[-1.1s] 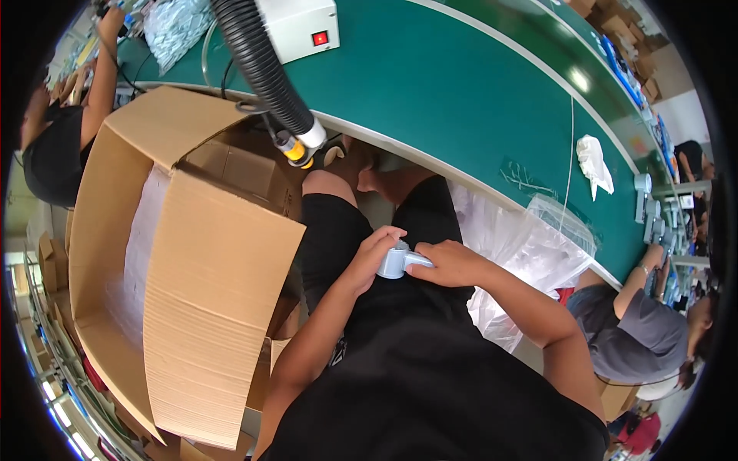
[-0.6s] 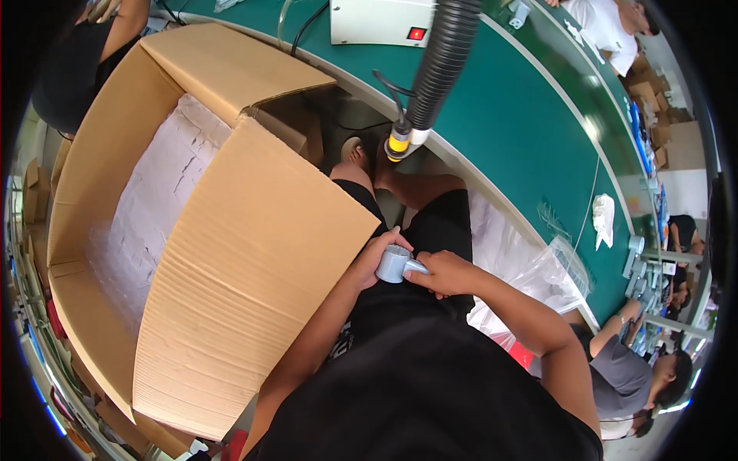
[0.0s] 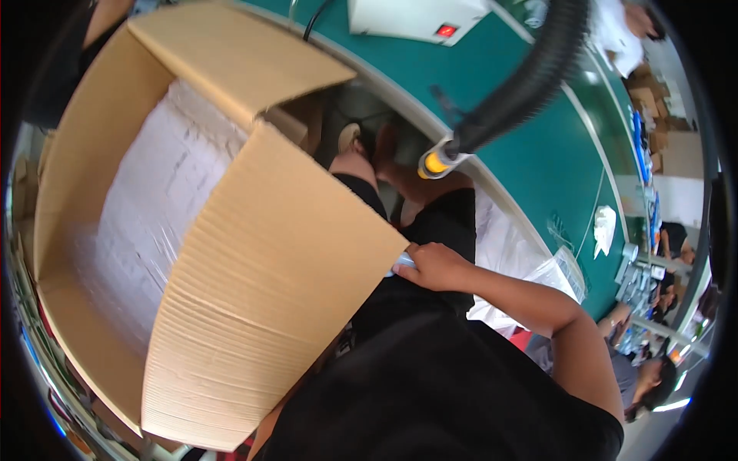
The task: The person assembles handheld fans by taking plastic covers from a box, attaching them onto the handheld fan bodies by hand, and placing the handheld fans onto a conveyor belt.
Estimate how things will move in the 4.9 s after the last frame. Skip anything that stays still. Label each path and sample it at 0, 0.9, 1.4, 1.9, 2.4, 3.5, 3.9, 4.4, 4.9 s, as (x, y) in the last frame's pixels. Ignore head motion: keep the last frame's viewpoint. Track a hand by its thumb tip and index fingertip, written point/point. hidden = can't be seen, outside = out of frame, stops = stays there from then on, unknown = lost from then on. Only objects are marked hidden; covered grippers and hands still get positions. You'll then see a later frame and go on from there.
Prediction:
light blue handheld fan: (402, 263) (499, 303) (602, 98) (583, 75) (581, 64) stops
left hand: (386, 234)/(397, 243) (458, 307)/(468, 266) (355, 244)/(374, 238) (342, 238)/(365, 231) (390, 303)/(401, 284) (182, 215)/(176, 211) (186, 258)/(174, 251) (104, 244)/(96, 247) (225, 266)/(231, 226)
right hand: (399, 263)/(417, 252) (489, 280)/(504, 276) (594, 116)/(595, 119) (576, 81)/(578, 89) (583, 97)/(574, 88) (425, 248)/(420, 239) (415, 236)/(409, 226) (417, 235)/(415, 227) (412, 237)/(405, 228)

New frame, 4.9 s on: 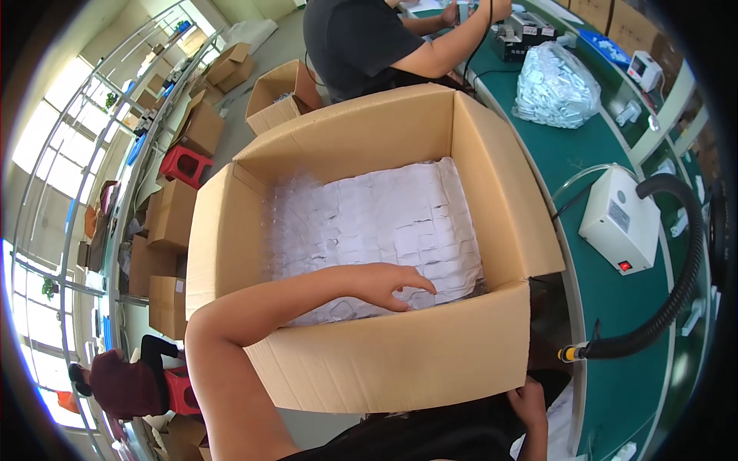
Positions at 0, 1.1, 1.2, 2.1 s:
left hand: (407, 311)/(431, 292) (341, 292)/(353, 279) (333, 273)/(346, 264) (404, 195)/(411, 185)
right hand: (510, 385)/(512, 376) (513, 396)/(518, 386) (513, 400)/(518, 390) (503, 405)/(509, 393)

